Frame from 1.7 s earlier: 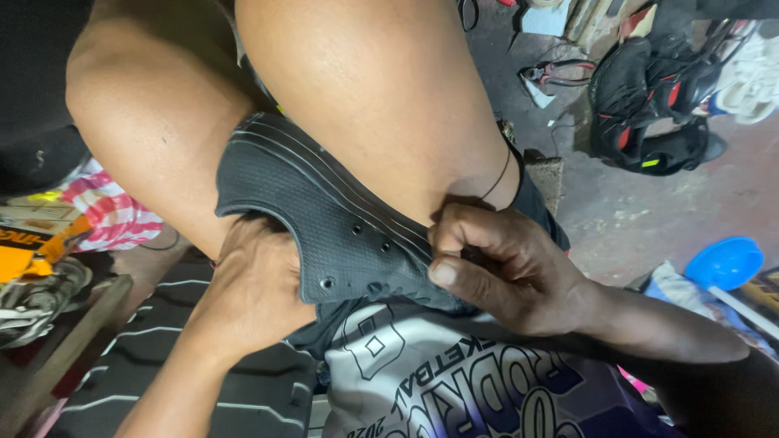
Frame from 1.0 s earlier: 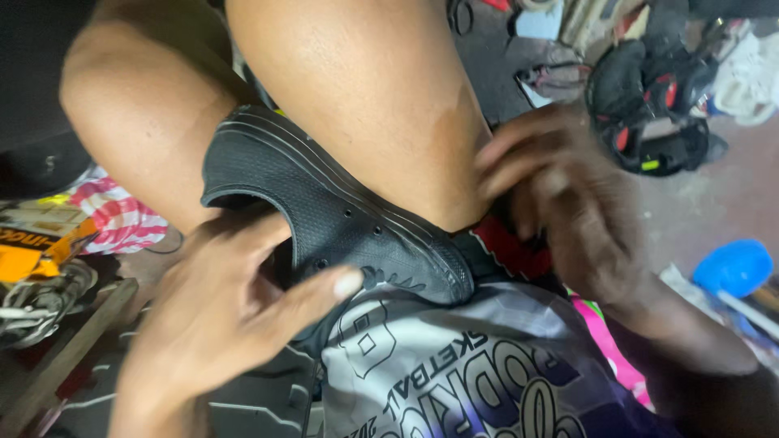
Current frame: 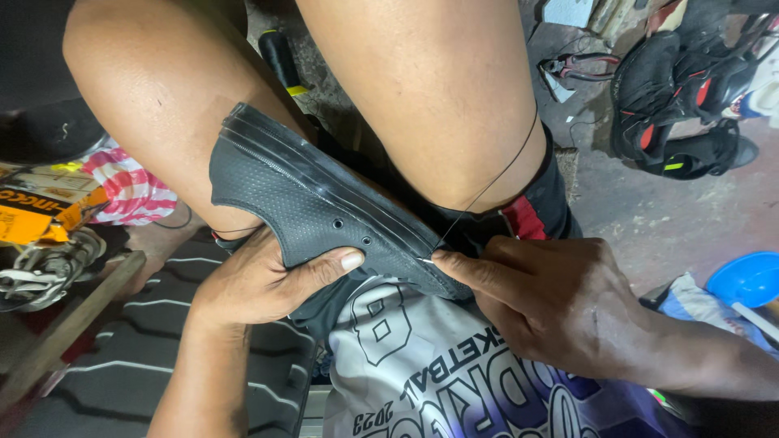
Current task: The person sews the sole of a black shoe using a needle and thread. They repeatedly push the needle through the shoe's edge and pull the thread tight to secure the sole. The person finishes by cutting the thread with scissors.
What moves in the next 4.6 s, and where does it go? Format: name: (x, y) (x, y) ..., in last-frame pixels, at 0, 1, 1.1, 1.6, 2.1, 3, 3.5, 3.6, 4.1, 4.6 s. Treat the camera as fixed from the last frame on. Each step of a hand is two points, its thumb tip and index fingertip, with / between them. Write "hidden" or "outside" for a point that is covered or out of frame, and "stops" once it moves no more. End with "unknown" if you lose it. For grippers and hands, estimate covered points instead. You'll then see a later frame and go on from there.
black shoe: (331, 214) (326, 196) (325, 192) (328, 187) (343, 205) (343, 212) (336, 203) (337, 201) (329, 194) (337, 196)
sewing awl needle: (430, 260) hidden hidden hidden (432, 242) (438, 247) (431, 240) (430, 237) (447, 228) (464, 219)
black thread: (497, 180) (497, 180) (497, 180) (490, 177) (259, 237) (507, 164) (505, 151) (503, 150) (496, 144) (483, 170)
left hand: (355, 264)/(357, 241) (365, 238)/(357, 245) (365, 234)/(354, 246) (365, 229)/(360, 237) (110, 249)/(113, 248) (296, 234)/(298, 222) (357, 237)/(363, 202) (353, 235)/(357, 199) (343, 234)/(354, 206) (345, 235)/(353, 205)
right hand: (490, 284)/(442, 249) (464, 290)/(429, 237) (466, 287)/(418, 244) (431, 255)/(430, 247) (460, 257)/(449, 245) (467, 261)/(454, 246) (443, 303)/(453, 240) (457, 295)/(455, 241) (434, 296)/(449, 233) (472, 247)/(492, 212)

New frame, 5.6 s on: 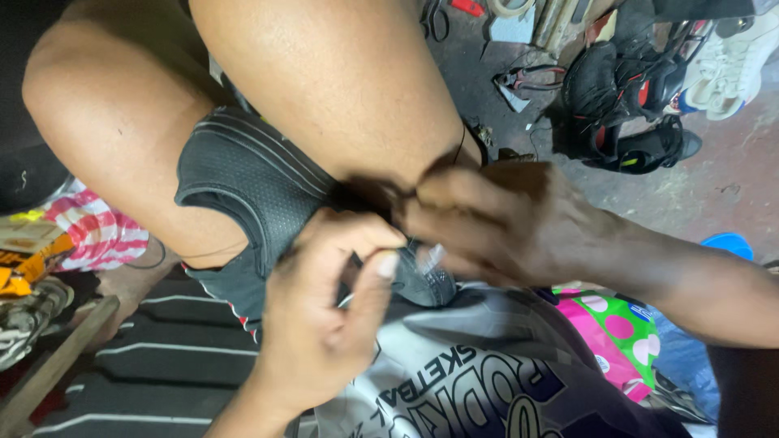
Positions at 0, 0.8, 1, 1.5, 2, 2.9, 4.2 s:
black shoe: (290, 201) (294, 209) (297, 210) (300, 213) (308, 214) (307, 222) (314, 226)
black thread: (458, 153) (469, 186) (458, 171) (435, 214) (437, 224) (434, 244) (485, 197)
left hand: (383, 256)/(386, 237) (440, 299)/(386, 173) (434, 296)/(388, 172) (439, 284)/(379, 155) (267, 257)/(254, 247) (284, 273)/(278, 238) (311, 285)/(324, 252)
right hand: (437, 258)/(429, 205) (547, 157)/(534, 141) (615, 146)/(603, 128) (516, 233)/(498, 201) (433, 297)/(420, 214) (435, 298)/(410, 194) (382, 244)/(403, 254)

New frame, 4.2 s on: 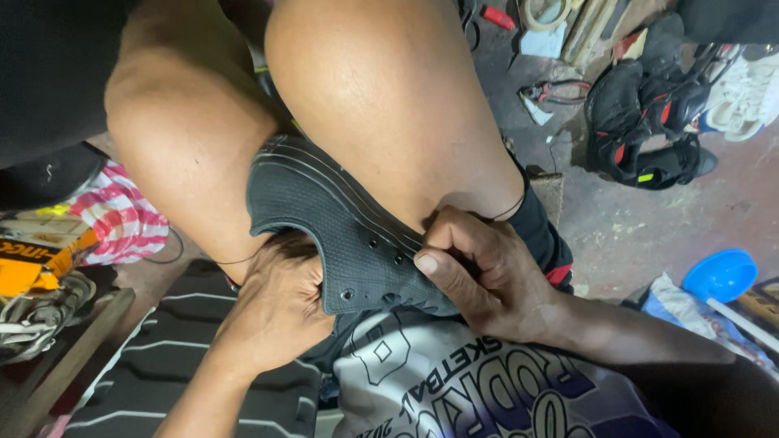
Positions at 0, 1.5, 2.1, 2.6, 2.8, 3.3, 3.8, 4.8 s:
black shoe: (351, 237) (336, 249) (333, 245) (338, 239) (334, 234) (332, 219) (344, 228) (353, 244)
sewing awl needle: hidden (429, 285) (426, 282) (428, 271) (423, 263) hidden hidden (434, 264)
black thread: (509, 209) (493, 201) (493, 201) (493, 201) (493, 201) (493, 201) (222, 237) hidden
left hand: (343, 294)/(356, 262) (356, 294)/(358, 271) (356, 293)/(358, 270) (362, 285)/(365, 264) (360, 276)/(361, 255) (359, 260)/(344, 285) (287, 292)/(289, 279) (296, 263)/(306, 254)
right hand: (422, 258)/(440, 268) (487, 305)/(440, 275) (489, 311)/(435, 271) (498, 307)/(444, 268) (492, 308)/(442, 260) (447, 297)/(408, 265) (447, 271)/(437, 260) (454, 274)/(449, 263)

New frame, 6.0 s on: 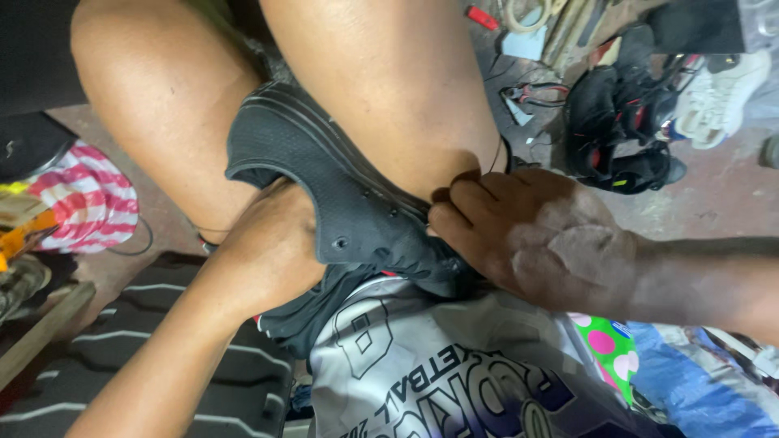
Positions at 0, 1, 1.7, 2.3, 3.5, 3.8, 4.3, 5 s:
black shoe: (347, 195) (326, 188) (322, 174) (335, 164) (330, 166) (330, 164) (328, 180) (334, 178)
sewing awl needle: hidden hidden hidden hidden (489, 190) (491, 187) (518, 191) (442, 231)
black thread: (497, 156) (479, 177) (452, 244) (432, 213) (414, 200) (413, 200) (433, 214) (493, 153)
left hand: (343, 227)/(353, 190) (466, 238)/(460, 221) (415, 236)/(418, 194) (391, 194)/(394, 160) (431, 214)/(421, 197) (425, 216)/(417, 198) (436, 235)/(431, 222) (470, 265)/(426, 133)
right hand: (464, 240)/(451, 210) (493, 246)/(538, 221) (512, 253)/(520, 244) (494, 210)/(498, 212) (439, 206)/(439, 200) (439, 204)/(447, 200) (466, 201)/(469, 198) (446, 236)/(456, 227)

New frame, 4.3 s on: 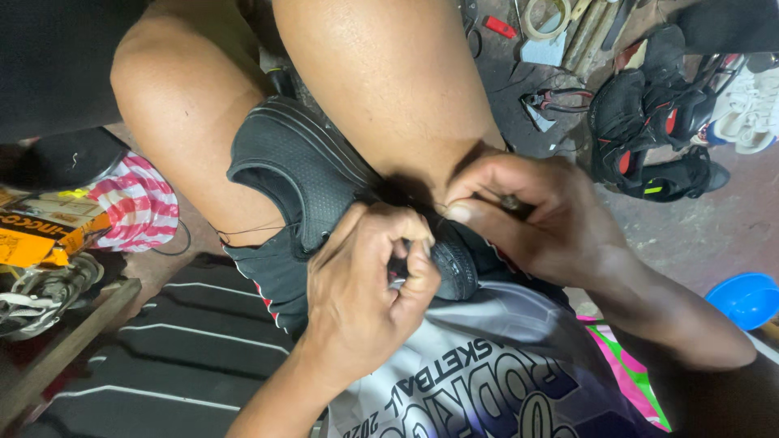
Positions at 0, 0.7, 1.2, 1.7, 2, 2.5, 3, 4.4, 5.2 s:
black shoe: (329, 189) (335, 187) (338, 197) (339, 193) (351, 202) (347, 202) (350, 204) (341, 202) (337, 213)
sewing awl needle: (506, 201) (435, 238) (443, 245) (451, 252) (509, 222) (462, 234) (458, 240) hidden (531, 181)
black thread: (438, 221) (498, 163) (473, 188) (487, 189) (461, 210) (260, 227) (506, 184) (497, 180) (479, 179)
left hand: (423, 242)/(414, 229) (459, 271)/(409, 148) (467, 284)/(410, 146) (463, 275)/(418, 153) (280, 221)/(290, 210) (183, 205)/(148, 262) (306, 238)/(295, 201) (356, 272)/(350, 236) (346, 245)/(349, 219)
right hand: (456, 210)/(459, 207) (438, 243)/(448, 234) (584, 154)/(583, 132) (482, 242)/(462, 203) (501, 228)/(480, 183) (411, 274)/(418, 216) (422, 284)/(424, 191) (423, 234)/(445, 252) (551, 181)/(498, 191)

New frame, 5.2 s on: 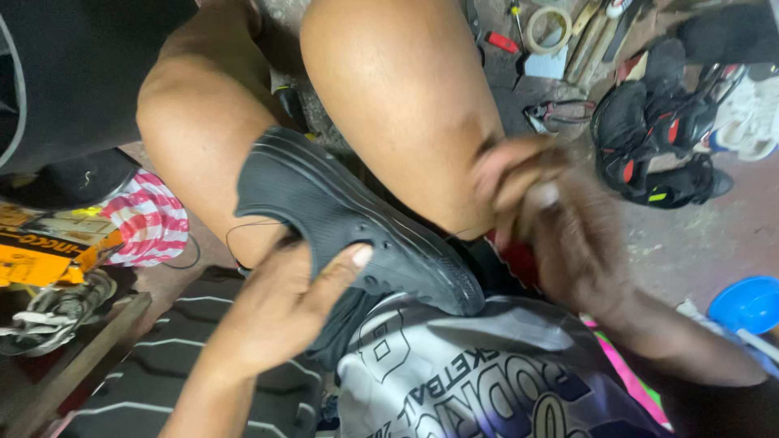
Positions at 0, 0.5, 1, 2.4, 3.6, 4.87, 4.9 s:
black shoe: (353, 225) (327, 245) (320, 242) (330, 217) (375, 225) (356, 222) (356, 222)
sewing awl needle: (544, 195) (424, 263) (402, 282) hidden (466, 240) (425, 254) (425, 254)
black thread: (469, 229) (469, 229) (469, 229) (469, 229) (209, 269) (491, 180) (491, 180)
left hand: (361, 256)/(362, 231) (337, 286)/(343, 265) (340, 282)/(345, 266) (359, 253)/(341, 256) (317, 284)/(294, 242) (369, 255)/(371, 220) (367, 253)/(371, 217)
right hand: (564, 195)/(511, 204) (476, 276)/(446, 254) (458, 301)/(416, 271) (428, 293)/(405, 267) (487, 244)/(462, 238) (474, 272)/(449, 254) (470, 269)/(449, 253)

